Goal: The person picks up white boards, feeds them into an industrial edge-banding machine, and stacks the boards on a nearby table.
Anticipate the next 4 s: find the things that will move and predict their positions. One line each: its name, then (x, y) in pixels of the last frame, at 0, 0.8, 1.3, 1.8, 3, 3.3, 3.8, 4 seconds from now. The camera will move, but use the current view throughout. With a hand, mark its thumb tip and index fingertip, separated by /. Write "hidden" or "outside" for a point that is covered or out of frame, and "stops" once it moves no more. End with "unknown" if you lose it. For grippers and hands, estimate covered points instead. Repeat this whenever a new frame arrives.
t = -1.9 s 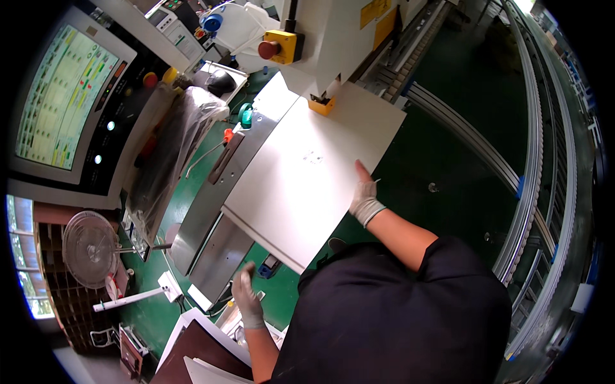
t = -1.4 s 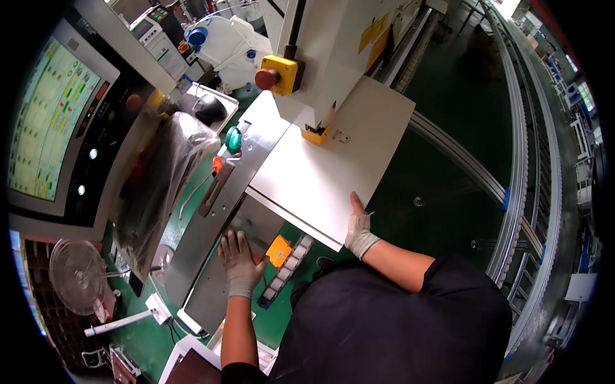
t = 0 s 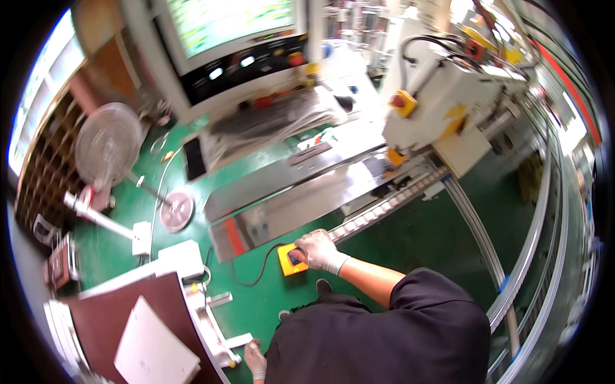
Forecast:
long white board with corner holes: (154, 348) (159, 361) (188, 351) (228, 304) (349, 273) (363, 269) (374, 244) (378, 234)
left hand: (255, 343)/(258, 342) (199, 364)/(205, 354) outside/(205, 378) (221, 352)/(216, 337) (287, 290)/(296, 286) (296, 280)/(300, 279) (310, 272)/(322, 272) (289, 249)/(294, 239)
right hand: (295, 253)/(301, 247) (241, 325)/(244, 324) (238, 307)/(239, 309) (356, 285)/(346, 275) (424, 301)/(413, 297) (410, 311)/(400, 309) (380, 308)/(376, 312) (387, 298)/(380, 300)

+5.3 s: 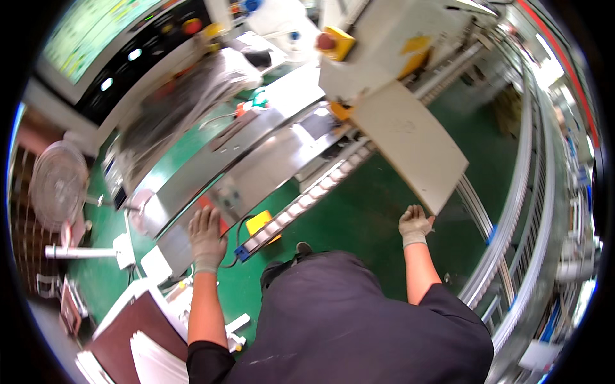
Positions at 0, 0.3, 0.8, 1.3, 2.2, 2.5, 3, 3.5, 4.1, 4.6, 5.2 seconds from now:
white square board with groove and holes: (154, 365) (154, 365) (154, 365) outside (178, 333) (221, 294) (272, 239) (308, 189) (363, 141) (409, 146) (409, 146)
left hand: (225, 234)/(214, 211) (243, 259)/(235, 245) outside/(212, 375) (216, 382)/(217, 373) (207, 336)/(210, 327) (226, 297)/(234, 293) (247, 258)/(257, 273) (214, 220)/(216, 224) (217, 219)/(216, 226) (227, 265)/(231, 263) outside/(203, 383)
right hand: (434, 217)/(418, 205) (353, 202)/(346, 207) (285, 225)/(283, 230) (217, 322)/(222, 323) (262, 304)/(258, 290) (302, 273)/(294, 265) (299, 248)/(295, 240) (303, 230)/(296, 232) (384, 172)/(380, 170) (293, 215)/(289, 210) (237, 227)/(239, 222)

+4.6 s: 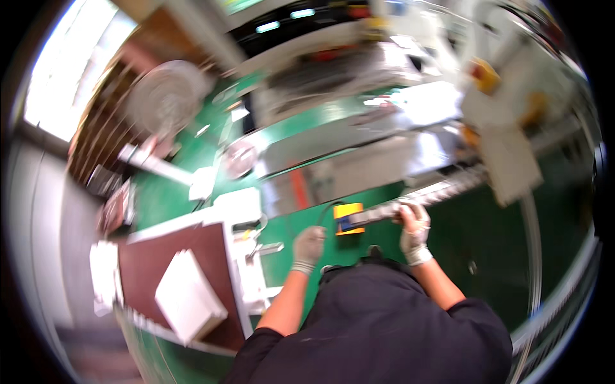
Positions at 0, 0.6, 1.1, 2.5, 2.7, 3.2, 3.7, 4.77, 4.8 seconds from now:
plain white square board: (183, 300) (183, 300) (142, 322) (267, 249) (310, 240) (392, 206) (444, 179) (520, 166) (520, 166)
left hand: (319, 231)/(322, 232) (206, 329)/(217, 329) (208, 328)/(213, 327) (265, 270)/(275, 262) (296, 257)/(305, 250) (322, 230)/(329, 237) (322, 184)/(324, 184) stops
right hand: (404, 208)/(401, 202) (346, 201)/(349, 199) (320, 274)/(322, 276) (330, 273)/(325, 259) (360, 281)/(358, 280) (408, 252)/(405, 247) (416, 227)/(405, 223) (420, 194)/(417, 194) (409, 192)/(406, 191)

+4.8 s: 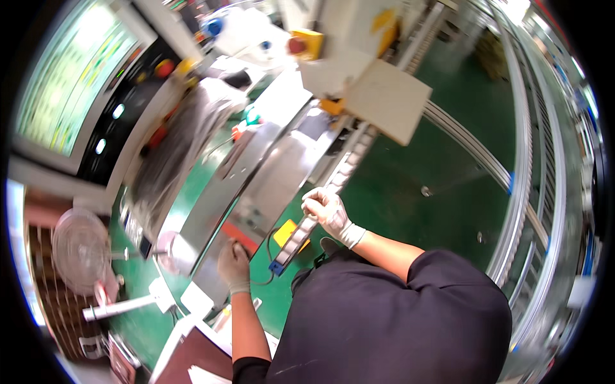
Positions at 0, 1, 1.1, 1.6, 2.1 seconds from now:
left hand: (236, 247)/(237, 244) outside outside outside outside
right hand: (307, 201)/(306, 202) (267, 255)/(268, 249) (266, 253)/(268, 247) (264, 250)/(266, 244) (263, 247)/(266, 240)

